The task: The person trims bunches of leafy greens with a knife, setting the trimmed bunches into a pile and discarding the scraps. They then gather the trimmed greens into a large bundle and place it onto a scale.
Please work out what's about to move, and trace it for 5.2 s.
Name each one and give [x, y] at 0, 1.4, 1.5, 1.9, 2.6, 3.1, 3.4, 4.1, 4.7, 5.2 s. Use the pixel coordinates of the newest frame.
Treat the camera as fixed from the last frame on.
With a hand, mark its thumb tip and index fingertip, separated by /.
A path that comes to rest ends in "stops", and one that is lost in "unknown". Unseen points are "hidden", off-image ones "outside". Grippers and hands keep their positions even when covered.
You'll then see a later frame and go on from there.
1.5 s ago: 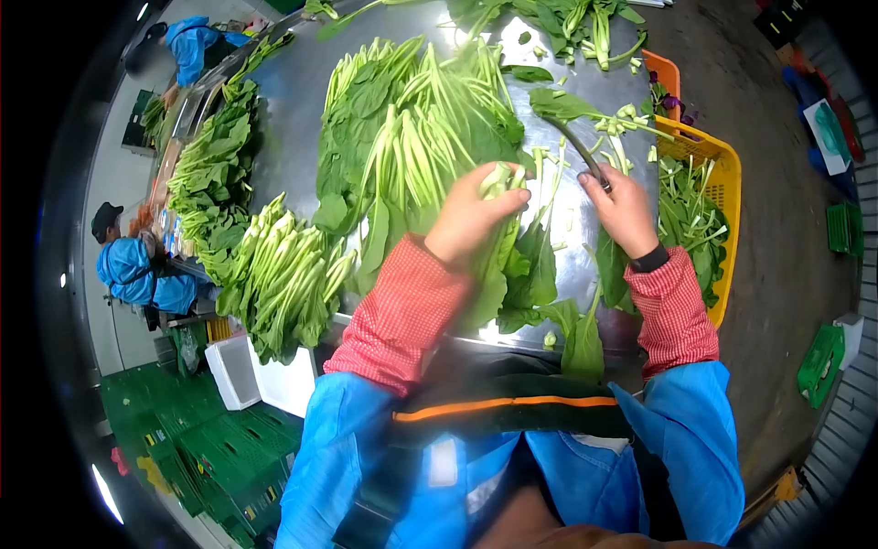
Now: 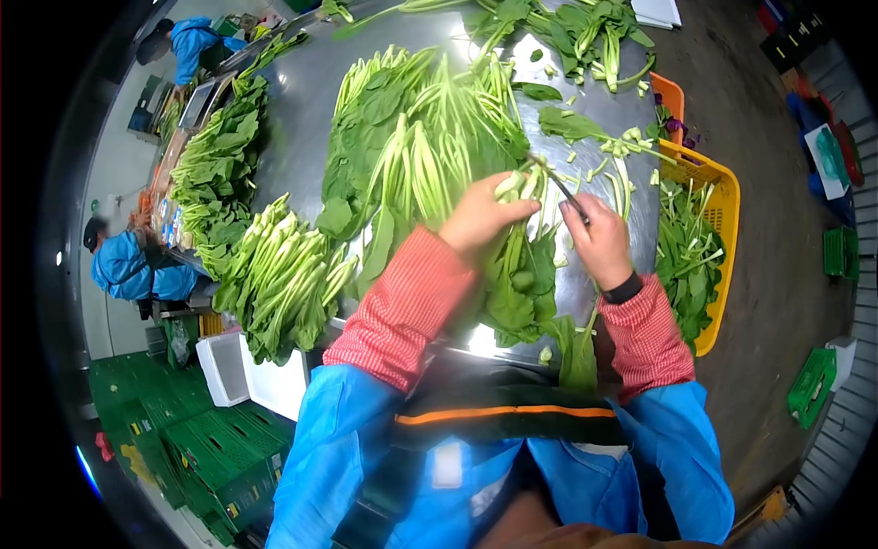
curved knife: [560, 187] [492, 170] [501, 187] [548, 171] [550, 164] [512, 130] [506, 151] [552, 156] [504, 146] [484, 172]
bunch of leafy greens: [513, 240] [420, 268] [437, 259] [473, 239] [497, 266] [427, 262] [450, 256] [493, 263] [486, 251] [226, 254]
left hand: [538, 205]/[537, 184] [423, 198]/[422, 190] [451, 184]/[450, 178] [494, 196]/[492, 182] [525, 249]/[518, 212] [430, 210]/[431, 199] [481, 211]/[469, 171] [536, 222]/[540, 214] [514, 215]/[507, 174] [255, 195]/[245, 164]
right hand: [567, 206]/[572, 205] [490, 208]/[499, 207] [497, 225]/[507, 223] [558, 198]/[563, 192] [539, 224]/[539, 213] [511, 166]/[519, 161] [509, 195]/[516, 186] [549, 199]/[544, 188] [507, 192]/[518, 189] [486, 212]/[490, 216]

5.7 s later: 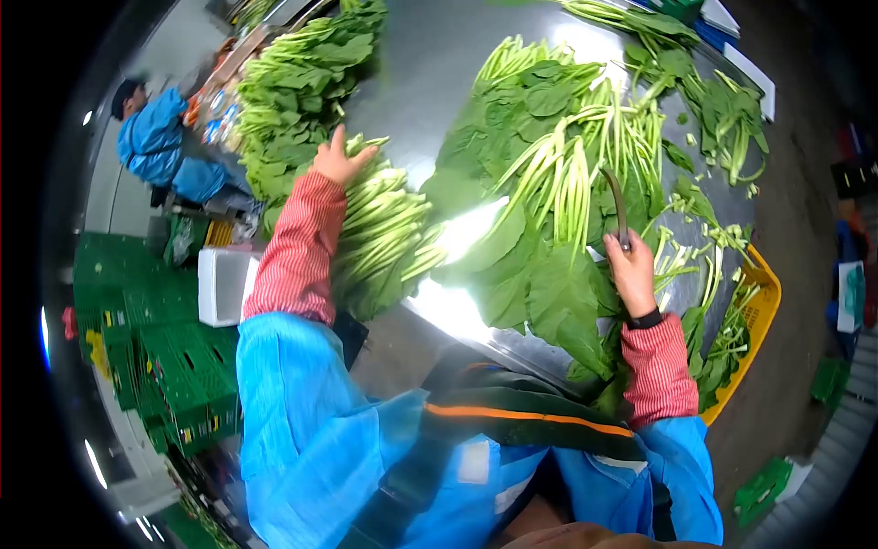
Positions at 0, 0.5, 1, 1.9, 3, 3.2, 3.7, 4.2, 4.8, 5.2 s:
curved knife: [619, 205] [630, 180] [687, 272] [713, 283] [589, 179] [557, 152] [621, 216] [692, 249] [690, 254] [680, 285]
bunch of leafy greens: [336, 199] [335, 155] [335, 155] [335, 155] hidden hidden hidden hidden hidden hidden
bunch of leafy greens: [571, 220] [571, 220] [620, 275] [630, 301] [488, 248] [480, 233] [556, 250] [601, 289] [617, 308] [614, 316]
left hand: [370, 148]/[340, 123] [541, 205]/[545, 186] [656, 263]/[663, 248] [668, 297]/[683, 272] [522, 191]/[521, 192] [515, 181]/[515, 173] [590, 205]/[585, 177] [628, 258]/[628, 237] [639, 277]/[640, 246] [632, 290]/[633, 269]
right hand: [608, 237]/[610, 235] [609, 212]/[616, 210] [685, 282]/[694, 283] [703, 312]/[707, 314] [589, 201]/[601, 198] [554, 175]/[570, 177] [613, 243]/[619, 238] [682, 276]/[683, 275] [668, 289]/[670, 281] [678, 295]/[687, 289]

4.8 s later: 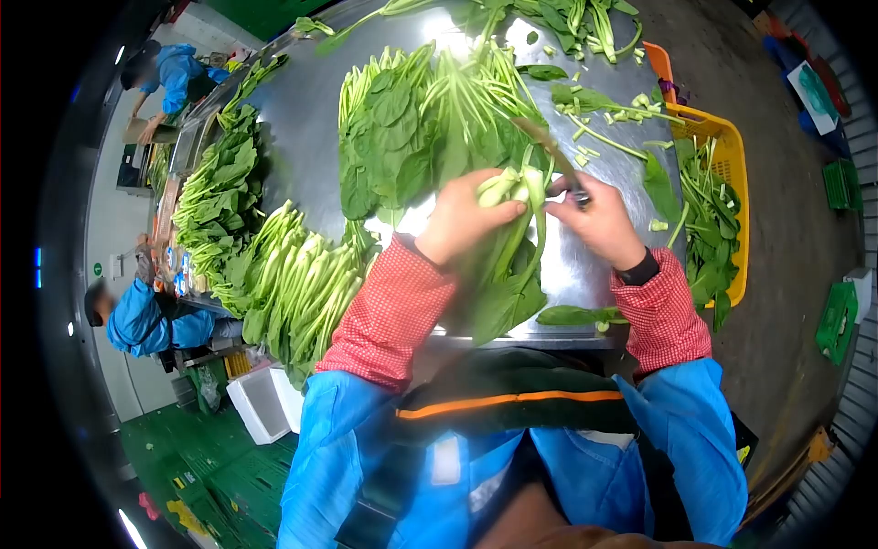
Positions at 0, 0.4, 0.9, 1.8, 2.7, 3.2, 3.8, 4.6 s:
curved knife: [554, 152] [566, 187] [567, 154] [591, 146] [414, 231] hidden hidden hidden
bunch of leafy greens: [505, 247] [501, 254] [500, 251] [533, 251] [231, 270] [264, 262] [271, 250] [271, 250]
bunch of leafy greens: hidden hidden [486, 121] [486, 121] [486, 121] [486, 121] [499, 115] [539, 212]
loose leaf scraps: hidden [560, 269] [560, 269] [560, 269] [463, 290] [564, 251] [698, 215] hidden
left hand: [518, 206]/[509, 178] [511, 222]/[510, 202] [502, 216]/[499, 183] [471, 201]/[468, 156] [253, 234]/[233, 210] [309, 235]/[284, 212] [476, 246]/[472, 216] [505, 241]/[503, 232]
right hand: [550, 199]/[556, 189] [570, 197]/[577, 186] [550, 198]/[548, 190] [563, 219]/[564, 210] [432, 257]/[436, 238] [546, 253]/[554, 232] [521, 126]/[557, 100] [543, 163]/[557, 160]

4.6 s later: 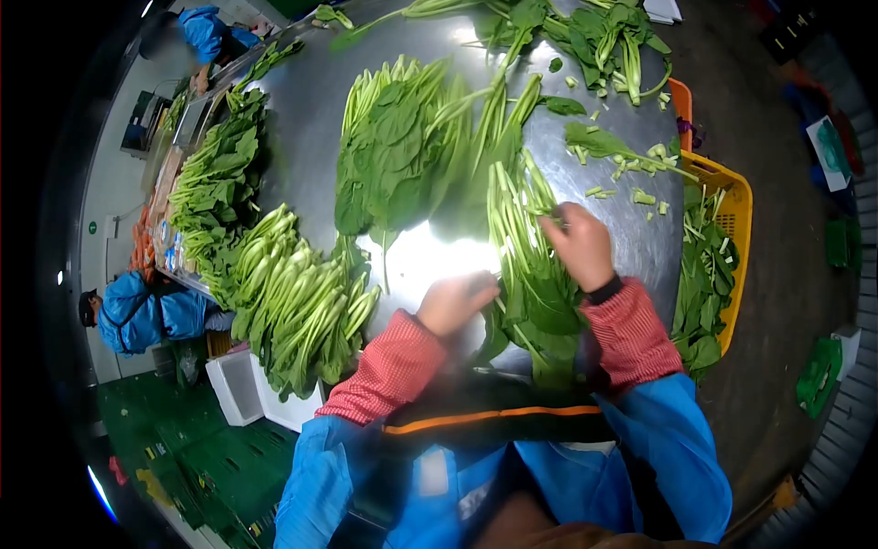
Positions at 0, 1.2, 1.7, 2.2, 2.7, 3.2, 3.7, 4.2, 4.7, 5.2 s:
curved knife: hidden [667, 242] [558, 212] [545, 190] [555, 247] [637, 218] [568, 212] [495, 209] [581, 237] [596, 167]
bunch of leafy greens: [532, 261] [538, 301] [457, 292] [476, 284] [525, 298] [515, 301] [461, 283] [443, 287] [487, 297] [443, 281]
left hand: [493, 292]/[492, 281] [526, 238]/[547, 241] [465, 234]/[463, 237] [491, 224]/[498, 216] [546, 222]/[544, 222] [551, 262]/[557, 241] [427, 223]/[459, 205] [460, 245]/[459, 225] [514, 271]/[517, 243] [470, 239]/[470, 223]
right hand: [543, 219]/[559, 216] [655, 275]/[657, 272] [559, 226]/[573, 228] [554, 222]/[562, 220] [562, 276]/[567, 265] [619, 247]/[621, 238] [585, 241]/[601, 226] [493, 253]/[503, 240] [582, 241]/[586, 238] [565, 219]/[567, 220]

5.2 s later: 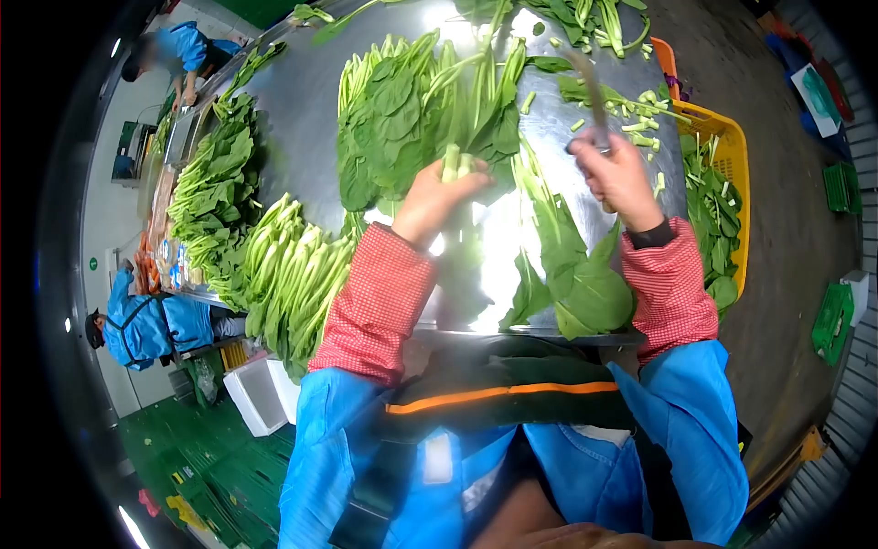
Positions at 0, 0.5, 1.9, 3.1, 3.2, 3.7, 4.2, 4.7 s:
curved knife: [594, 96] [522, 150] hidden [604, 138] [593, 126] [519, 119] [495, 201] hidden
bunch of leafy greens: [460, 233] [454, 241] [439, 236] [511, 230] [512, 233] [509, 220] [338, 226] [307, 289]
left hand: [484, 177]/[481, 166] [466, 192]/[464, 184] [422, 189]/[435, 168] [538, 198]/[530, 169] [545, 201]/[537, 170] [530, 190]/[525, 146] [290, 192]/[286, 159] [334, 267]/[291, 235]
right hand: [574, 146]/[575, 149] [528, 183]/[538, 182] [636, 163]/[653, 151] [604, 176]/[605, 163] [584, 172]/[583, 156] [532, 168]/[535, 160] [513, 221]/[519, 208] [451, 243]/[453, 216]

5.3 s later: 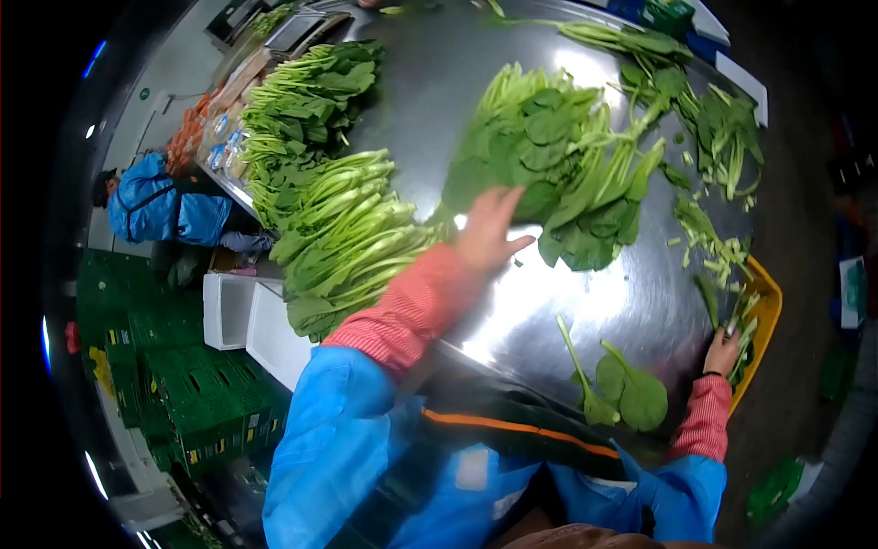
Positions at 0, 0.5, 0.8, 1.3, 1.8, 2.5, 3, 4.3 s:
curved knife: hidden [623, 191] [644, 257] [652, 217] [669, 268] [723, 265] [695, 254] [707, 253]
bunch of leafy greens: [601, 203] [597, 202] [606, 246] [601, 250] [626, 295] [628, 330] [623, 310] [618, 275]
loose leaf scraps: [734, 327] [731, 355] hidden hidden hidden hidden hidden hidden
left hand: [527, 239]/[520, 189] [560, 215]/[561, 191] [559, 279]/[568, 251] [593, 265]/[594, 241] [670, 249]/[662, 231] [684, 310]/[683, 286] [676, 304]/[683, 283] [681, 231]/[678, 219]
right hand: [721, 326]/[733, 325] [609, 214]/[617, 217] [626, 281]/[630, 284] [643, 234]/[659, 238] [662, 296]/[664, 290] [701, 300]/[704, 291] [688, 300]/[690, 285] [702, 274]/[707, 269]

